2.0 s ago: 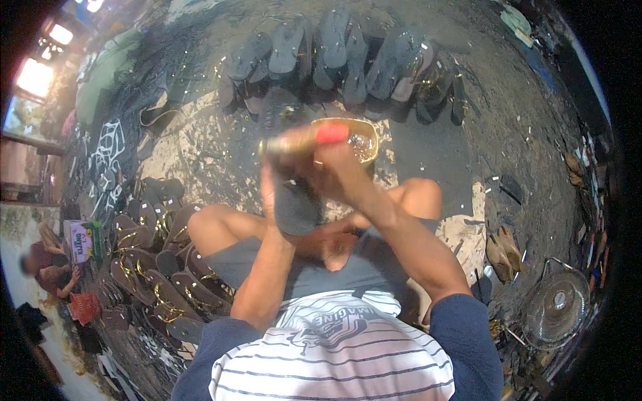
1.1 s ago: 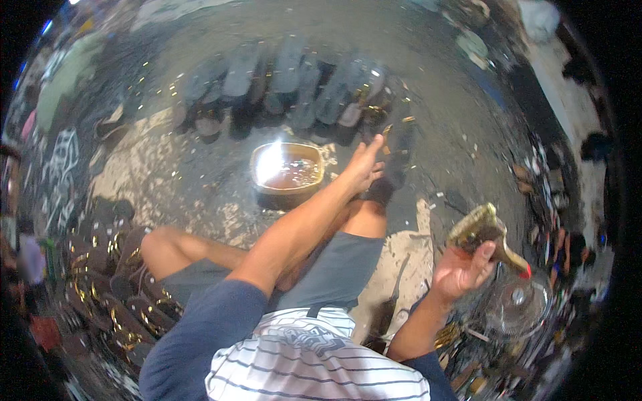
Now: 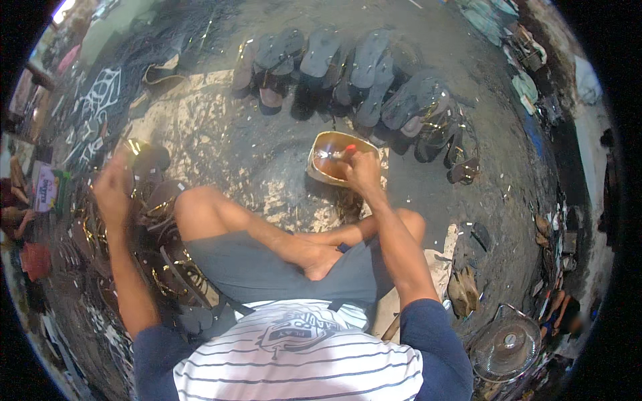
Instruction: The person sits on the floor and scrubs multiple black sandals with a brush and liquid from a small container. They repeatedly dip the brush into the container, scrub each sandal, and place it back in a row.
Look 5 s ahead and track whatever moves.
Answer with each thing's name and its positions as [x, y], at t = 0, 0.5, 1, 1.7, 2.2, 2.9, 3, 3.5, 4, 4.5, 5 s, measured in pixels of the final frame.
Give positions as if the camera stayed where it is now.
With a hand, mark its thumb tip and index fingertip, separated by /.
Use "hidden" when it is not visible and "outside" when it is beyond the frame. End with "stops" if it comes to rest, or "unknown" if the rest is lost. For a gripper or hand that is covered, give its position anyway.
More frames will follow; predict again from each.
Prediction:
wooden brush with red tip: [339, 156] [456, 150] [322, 153] [328, 148] [397, 149] [327, 202] [329, 168] [336, 160] [504, 259] [461, 205] [366, 153]
black sandal with gold strap: [138, 168] [196, 194] [288, 218] [292, 227] [276, 218] [287, 145] [304, 154] [305, 151] [418, 196] [435, 169] [450, 145]
left hand: [118, 165]/[118, 158] [212, 218]/[179, 172] [239, 188]/[280, 169] [237, 205]/[284, 190] [248, 222]/[278, 214] [255, 127]/[296, 126] [270, 132]/[310, 133] [276, 133]/[317, 132] [411, 165]/[418, 174] [276, 121]/[279, 127] [106, 163]/[108, 163]
right hand: [343, 160]/[351, 153] [437, 149]/[437, 146] [300, 178]/[306, 160] [317, 161]/[322, 151] [380, 154]/[386, 147] [305, 207]/[311, 187] [308, 191]/[310, 173] [323, 176]/[322, 160] [497, 258]/[503, 246] [461, 209]/[453, 208] [355, 164]/[361, 158]

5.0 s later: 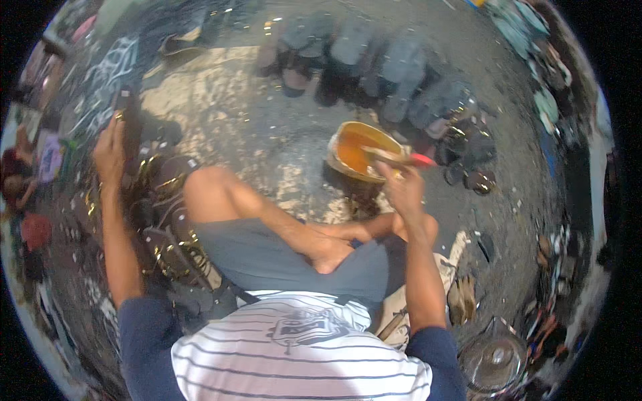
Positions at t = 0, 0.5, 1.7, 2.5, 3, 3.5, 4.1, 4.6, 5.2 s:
wooden brush with red tip: [396, 158] [422, 178] [357, 181] [436, 174] [348, 213] [382, 136] [511, 289] [473, 221] [405, 156]
black sandal with gold strap: [125, 125] [235, 184] [340, 210] [312, 183] [332, 152] [362, 173] [468, 189] [475, 179] [483, 167]
left hand: [123, 127]/[124, 127] [237, 202]/[213, 154] [274, 156]/[324, 155] [272, 162]/[311, 169] [284, 121]/[331, 128] [306, 127]/[354, 136] [451, 157]/[454, 165] [248, 120]/[262, 142] [104, 166]/[100, 154]
right hand: [384, 167]/[390, 162] [425, 179]/[429, 169] [335, 189]/[337, 172] [418, 177]/[421, 171] [325, 215]/[333, 197] [350, 176]/[348, 157] [504, 287]/[516, 273] [470, 216]/[461, 215] [392, 161]/[393, 157]

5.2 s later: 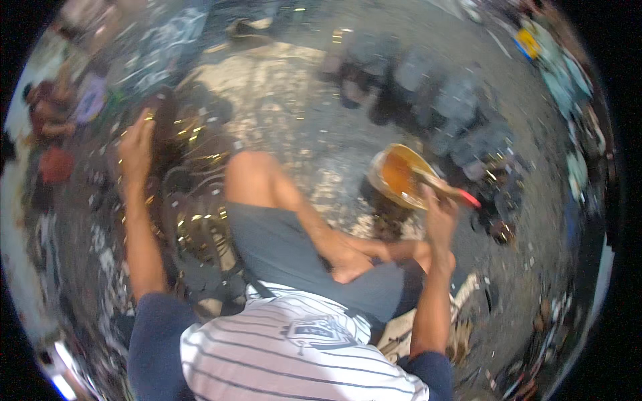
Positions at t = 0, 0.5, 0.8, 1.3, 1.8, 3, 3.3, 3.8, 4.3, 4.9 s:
wooden brush with red tip: [441, 186] [430, 201] [503, 201] [433, 173] [401, 204] [407, 176] [445, 208] [402, 188] [388, 188] [512, 319]
black sandal with gold strap: [501, 208] [512, 200] stops
black sandal with gold strap: [155, 125] [265, 179] [300, 179] [354, 234] [349, 222] [323, 249] [337, 190] [370, 148] [378, 162] [483, 214]
left hand: [150, 123]/[148, 111] [273, 211]/[262, 159] [294, 162]/[304, 151] [322, 182]/[368, 192] [322, 175]/[363, 181] [292, 226]/[334, 230] [311, 182]/[340, 190] [345, 129]/[381, 142] [354, 138]/[396, 153] [483, 183]/[485, 193]
right hand: [429, 188]/[430, 185] [438, 208]/[441, 200] [498, 192]/[486, 191] [421, 169]/[416, 158] [375, 213]/[376, 204] [405, 180]/[413, 177] [440, 210]/[444, 204] [374, 198]/[375, 184] [376, 192]/[377, 175] [504, 317]/[516, 304]

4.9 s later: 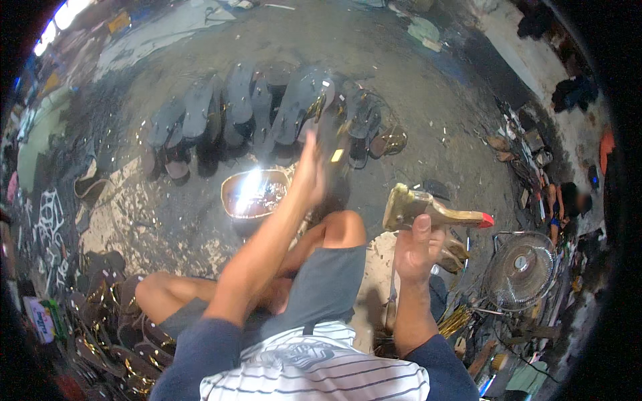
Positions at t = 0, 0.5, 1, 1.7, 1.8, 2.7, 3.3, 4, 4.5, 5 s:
wooden brush with red tip: [431, 212] [351, 183] [301, 157] [261, 178] [256, 184] [297, 155] [192, 214] [212, 205] [221, 250] [248, 189]
black sandal with gold strap: hidden hidden hidden [158, 321] [161, 321] [151, 298] [189, 292] [195, 287] [190, 280] [219, 306]
left hand: [305, 137]/[322, 139] [104, 265]/[97, 259] [191, 342]/[167, 333] [162, 340]/[147, 326] [169, 341]/[146, 323] [167, 298]/[136, 280] [156, 289]/[176, 258] [154, 291]/[176, 260] [157, 273]/[190, 242] [197, 320]/[232, 300]
right hand: [419, 219]/[422, 196] [337, 191]/[332, 187] [284, 172]/[290, 184] [262, 187]/[267, 177] [255, 195]/[260, 183] [282, 158]/[280, 152] [178, 237]/[179, 218] [202, 240]/[203, 232] [209, 271]/[207, 253] [253, 191]/[259, 184]

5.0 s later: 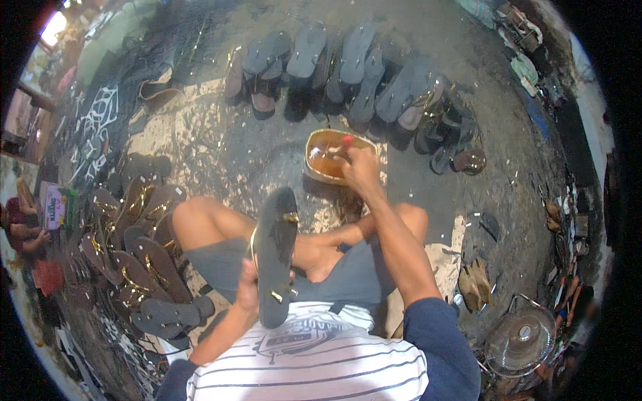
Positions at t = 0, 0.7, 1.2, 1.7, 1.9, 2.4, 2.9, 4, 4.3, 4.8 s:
wooden brush with red tip: [336, 149] [333, 156] [294, 216] [317, 140] [314, 213] [420, 177] [390, 143] [390, 137] [312, 141] [304, 178]
black sandal with gold strap: [275, 256] [283, 166] [282, 158] [292, 171] [266, 153] [281, 39] stops
black sandal with gold strap: hidden hidden hidden hidden hidden hidden [159, 267] [255, 214] [282, 227] [275, 221]
left hand: [240, 262]/[280, 252] [243, 155]/[279, 144] [259, 147]/[307, 146] [252, 149]/[294, 143] [243, 137]/[276, 134] [213, 85]/[214, 82] [157, 268]/[149, 263] [213, 195]/[243, 183] [228, 208]/[271, 188] [220, 199]/[263, 174]
right hand: [341, 153]/[348, 148] [305, 182]/[308, 163] [284, 214]/[282, 198] [305, 173]/[301, 162] [308, 224]/[307, 207] [407, 178]/[404, 176] [379, 145]/[376, 145] [365, 144]/[358, 138] [284, 171]/[290, 151] [289, 185]/[292, 170]

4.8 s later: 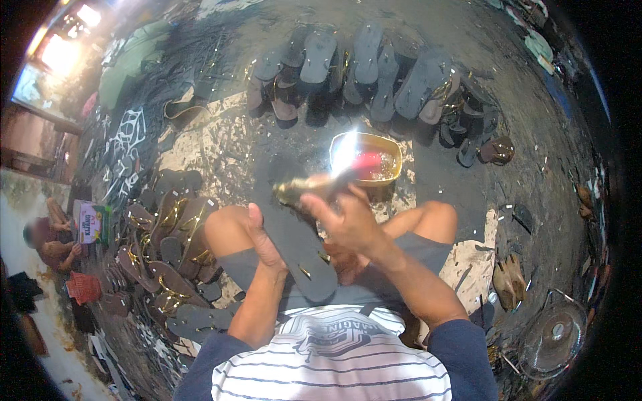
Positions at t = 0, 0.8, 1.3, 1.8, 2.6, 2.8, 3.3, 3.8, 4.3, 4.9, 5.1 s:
wooden brush with red tip: [323, 182] [405, 131] [364, 172] [334, 199] [423, 178] [444, 165] [414, 139] [388, 135] [433, 128] [322, 148] [316, 191]
black sandal with gold strap: [296, 226] [282, 242] [308, 165] [309, 166] [345, 81] [349, 57] stops
black sandal with gold strap: hidden hidden hidden hidden hidden hidden [172, 282] [206, 243] [242, 222] [297, 226] [290, 228]
left hand: [245, 208]/[286, 182] [259, 249]/[292, 236] [274, 159]/[314, 146] [287, 157]/[325, 151] [308, 69]/[335, 74] [287, 74]/[292, 73] [182, 276]/[159, 273] [195, 245]/[194, 237] [215, 220]/[234, 200] [247, 208]/[287, 186] [243, 204]/[283, 183]
right hand: [309, 190]/[312, 176] [386, 146]/[387, 139] [337, 180]/[342, 167] [316, 206]/[314, 188] [384, 191]/[387, 170] [422, 171]/[426, 156] [405, 142]/[404, 147] [374, 146]/[379, 137] [409, 131]/[402, 131] [303, 183]/[302, 169] [304, 198]/[305, 182]

